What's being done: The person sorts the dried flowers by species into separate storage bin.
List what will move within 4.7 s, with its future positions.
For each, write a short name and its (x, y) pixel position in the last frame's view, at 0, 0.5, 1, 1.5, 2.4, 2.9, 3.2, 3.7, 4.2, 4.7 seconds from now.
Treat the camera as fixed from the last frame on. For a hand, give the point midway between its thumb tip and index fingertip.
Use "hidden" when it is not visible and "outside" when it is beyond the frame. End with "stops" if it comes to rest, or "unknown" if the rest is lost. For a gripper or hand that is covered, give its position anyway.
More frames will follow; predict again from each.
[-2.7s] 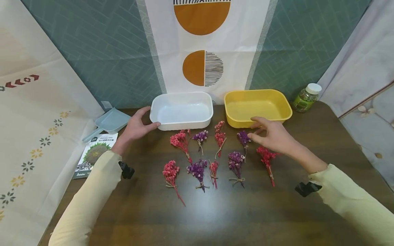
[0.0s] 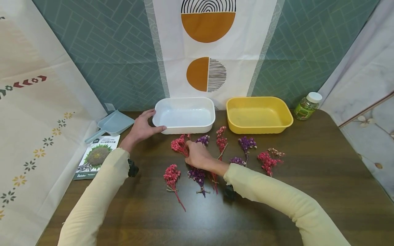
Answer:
red dried flower bunch: (182, 147) (179, 146) (177, 145) (177, 142) (181, 129) (182, 121) (183, 118) (183, 114) (182, 113) (179, 113)
right hand: (183, 154) (182, 152) (181, 150) (181, 148) (186, 136) (187, 127) (189, 122) (189, 116) (188, 115) (185, 113)

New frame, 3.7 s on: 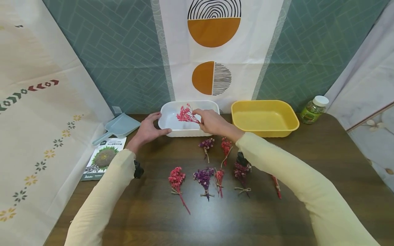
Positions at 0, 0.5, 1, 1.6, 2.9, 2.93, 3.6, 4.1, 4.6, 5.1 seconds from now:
red dried flower bunch: (188, 117) (187, 116) (184, 116) (185, 119) (184, 124) stops
right hand: (194, 118) (193, 117) (190, 116) (191, 118) (223, 135) (224, 136) (226, 145) stops

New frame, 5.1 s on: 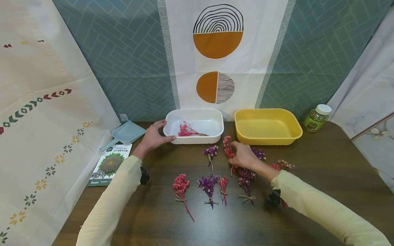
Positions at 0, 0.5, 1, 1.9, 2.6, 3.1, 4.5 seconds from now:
slender pink-red dried flower bunch: (229, 150) (231, 148) (230, 141) (217, 125) (205, 119) (200, 118) (204, 125)
right hand: (228, 152) (229, 149) (228, 143) (217, 129) (205, 121) (200, 120) (200, 123)

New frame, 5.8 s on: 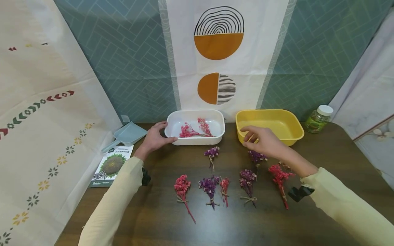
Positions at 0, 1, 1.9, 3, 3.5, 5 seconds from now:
red dried flower bunch with twine: (182, 191) (182, 191) (182, 191) (182, 191) (181, 190) (185, 178)
right hand: (241, 139) (238, 163) (212, 178) (184, 192) (182, 194) (185, 179)

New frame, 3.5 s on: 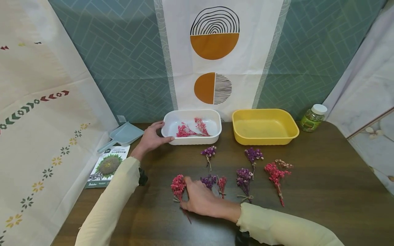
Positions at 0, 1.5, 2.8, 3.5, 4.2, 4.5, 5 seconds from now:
red dried flower bunch with twine: (179, 189) (182, 178) (188, 133) (192, 122) (191, 123) (191, 127) (194, 128)
right hand: (179, 193) (182, 179) (192, 136) (192, 122) (191, 122) (191, 125) (199, 123)

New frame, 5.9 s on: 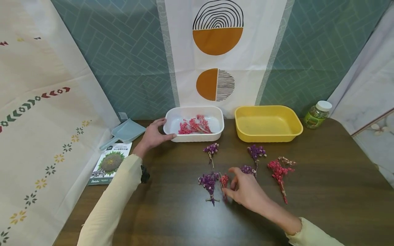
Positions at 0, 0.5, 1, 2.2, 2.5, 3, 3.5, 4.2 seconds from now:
small red dried flower bunch: (224, 184) (224, 184) (225, 183) (223, 180) (223, 180) (224, 171) (220, 157) (210, 132)
right hand: (224, 179) (221, 185) (221, 185) (221, 183) (222, 183) (223, 175) (221, 161) (209, 132)

